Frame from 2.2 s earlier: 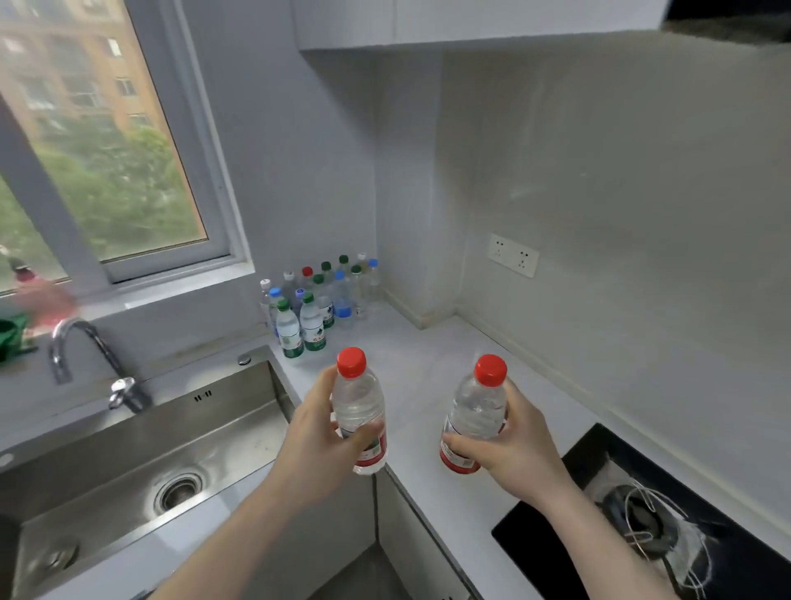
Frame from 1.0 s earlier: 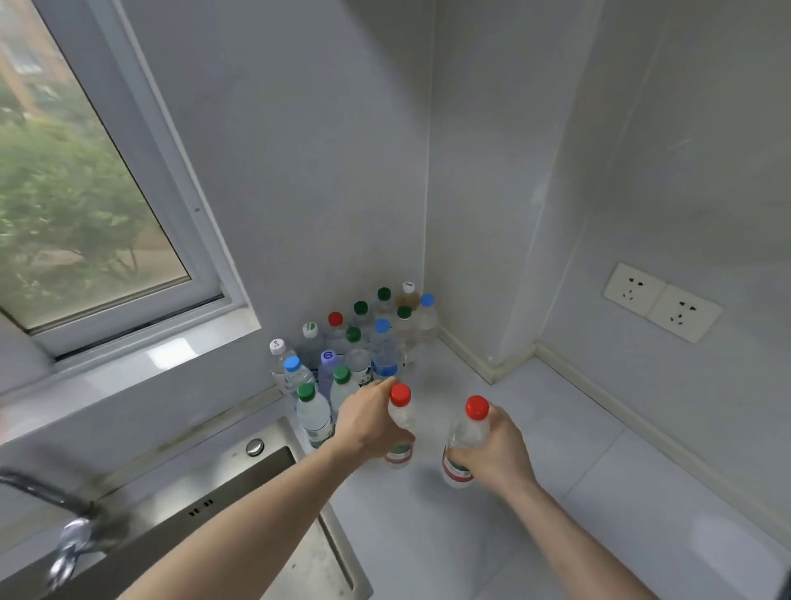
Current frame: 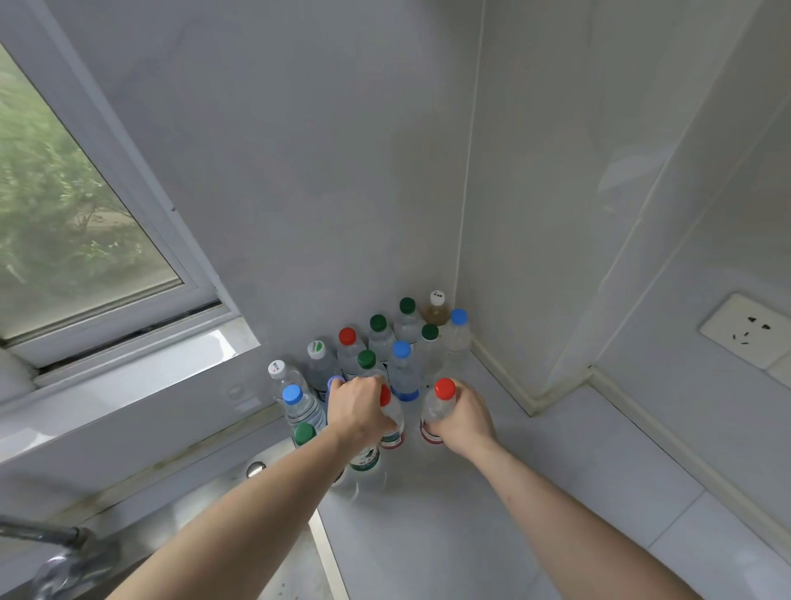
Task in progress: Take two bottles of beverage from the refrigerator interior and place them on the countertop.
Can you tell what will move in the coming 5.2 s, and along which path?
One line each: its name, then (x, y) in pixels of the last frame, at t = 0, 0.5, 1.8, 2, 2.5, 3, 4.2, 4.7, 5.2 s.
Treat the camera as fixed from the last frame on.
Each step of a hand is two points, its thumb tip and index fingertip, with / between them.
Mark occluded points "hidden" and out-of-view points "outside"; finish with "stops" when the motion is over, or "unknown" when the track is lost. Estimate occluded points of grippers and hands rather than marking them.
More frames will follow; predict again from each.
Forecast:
red-capped water bottle: (438, 412) (416, 402) (414, 405) (414, 405) (414, 405) hidden hidden hidden hidden
left hand: (389, 422)/(381, 399) (390, 388)/(383, 378) (369, 446)/(358, 401) (387, 539)/(390, 494) outside unknown
right hand: (429, 418)/(437, 399) (405, 414)/(415, 382) (450, 508)/(465, 453) (471, 573)/(492, 508) outside unknown

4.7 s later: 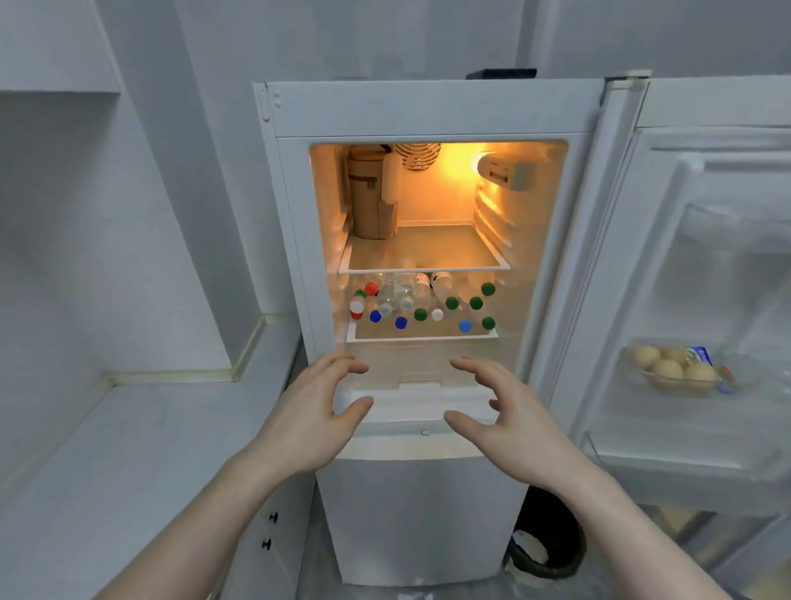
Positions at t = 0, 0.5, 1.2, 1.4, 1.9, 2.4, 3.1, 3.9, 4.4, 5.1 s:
red-capped bottle with red label: (374, 283) (374, 283) (374, 283) (374, 280) (377, 280) (372, 293) (375, 292) (369, 386) (314, 528) hidden
pale blue water bottle: (405, 294) (405, 294) (405, 294) (407, 290) (408, 290) (411, 293) (414, 298) (416, 348) (370, 474) outside
left hand: (368, 393)/(369, 365) (390, 321)/(382, 305) (384, 283)/(372, 283) (379, 282)/(374, 285) (372, 290)/(376, 284) (366, 299)/(365, 297) (389, 301)/(380, 292) (365, 361)/(365, 351) (306, 508)/(302, 489) unknown
right hand: (450, 409)/(452, 357) (444, 327)/(444, 295) (402, 294)/(420, 272) (395, 294)/(412, 278) (398, 292)/(409, 276) (404, 297)/(412, 279) (415, 305)/(419, 284) (440, 317)/(428, 315) (364, 453)/(350, 460) outside

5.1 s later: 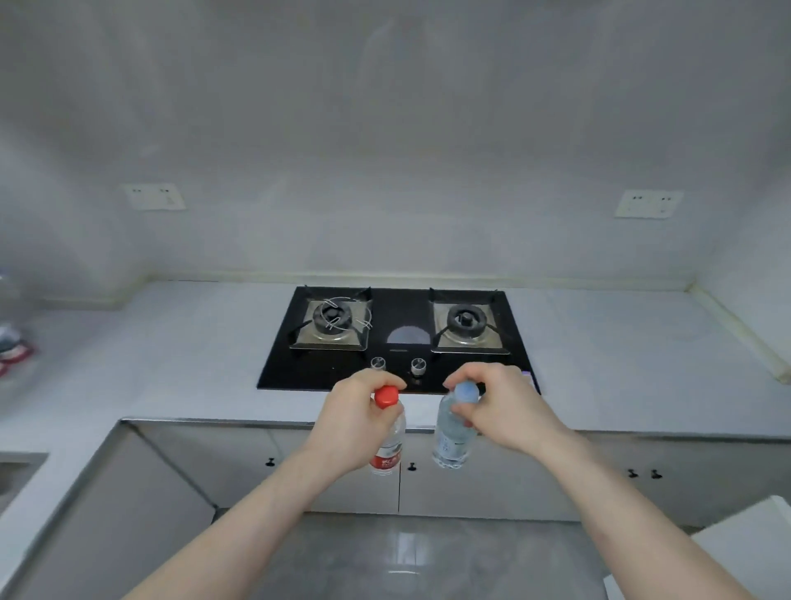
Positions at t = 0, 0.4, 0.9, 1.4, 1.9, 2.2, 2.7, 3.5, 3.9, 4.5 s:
red-capped bottle with red label: (387, 434) (245, 425) (156, 380) (86, 375) outside outside (21, 332) (14, 316) (10, 318) (7, 315)
pale blue water bottle: (455, 428) (308, 399) (214, 344) (145, 325) (70, 333) (57, 324) (66, 306) (58, 297) (43, 292) (30, 303)
left hand: (398, 404)/(406, 386) (242, 389)/(249, 369) (144, 348)/(146, 333) (68, 338)/(66, 326) outside outside (0, 306)/(4, 298) outside outside outside
right hand: (460, 407)/(445, 389) (295, 375)/(285, 356) (196, 324)/(186, 312) (116, 307)/(106, 296) (33, 312)/(37, 302) (28, 303)/(31, 295) (42, 287)/(42, 281) (34, 276)/(34, 272) (23, 271)/(19, 269) (14, 279)/(2, 279)

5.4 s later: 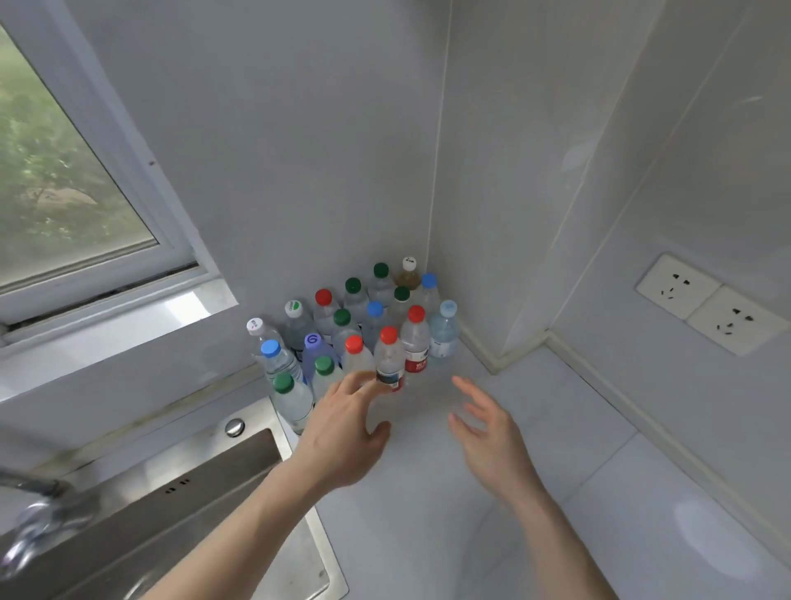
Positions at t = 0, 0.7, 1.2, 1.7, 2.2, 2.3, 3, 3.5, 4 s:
left hand: (387, 420)/(392, 382) (434, 561)/(450, 503) outside unknown
right hand: (452, 417)/(454, 377) outside/(528, 538) outside unknown

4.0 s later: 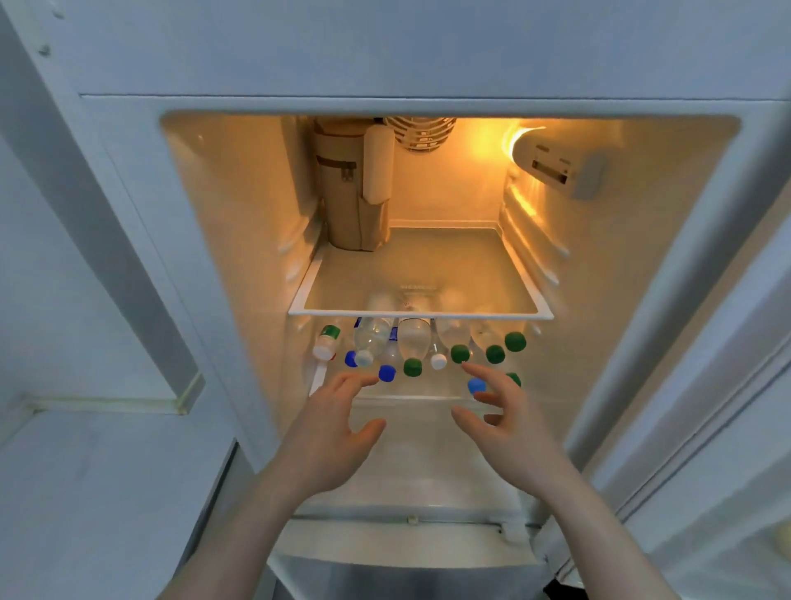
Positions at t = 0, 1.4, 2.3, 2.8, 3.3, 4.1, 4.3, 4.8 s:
white-capped bottle with green neck band: (329, 338) (337, 335) (309, 387) (283, 522) (300, 596) (376, 495) (375, 502) (355, 494)
clear bottle with pale blue cap: (372, 336) (383, 340) (397, 353) (390, 426) (415, 458) (470, 488) (468, 469) (451, 481)
left hand: (383, 416)/(378, 373) (334, 336)/(348, 343) (290, 391)/(285, 400) (263, 477)/(239, 505) (295, 531)/(270, 548) (380, 451)/(360, 454) (380, 455)/(359, 457) (359, 457)/(338, 456)
right hand: (456, 406)/(463, 360) (361, 355)/(369, 341) (396, 367)/(403, 362) (395, 432)/(400, 429) (424, 459)/(426, 459) (458, 453)/(464, 453) (460, 442)/(466, 442) (433, 459)/(441, 453)

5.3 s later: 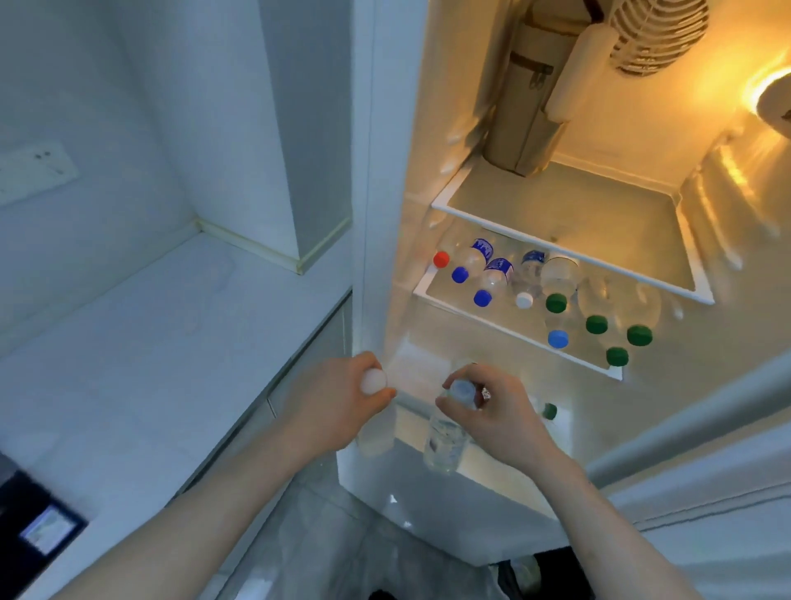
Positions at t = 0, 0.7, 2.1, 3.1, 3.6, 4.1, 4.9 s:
white-capped bottle with green neck band: (376, 418) outside hidden hidden hidden hidden hidden
clear bottle with pale blue cap: (449, 432) (249, 551) hidden hidden hidden hidden hidden
left hand: (394, 383)/(373, 380) outside unknown
right hand: (441, 399)/(449, 392) (228, 552)/(223, 535) unknown

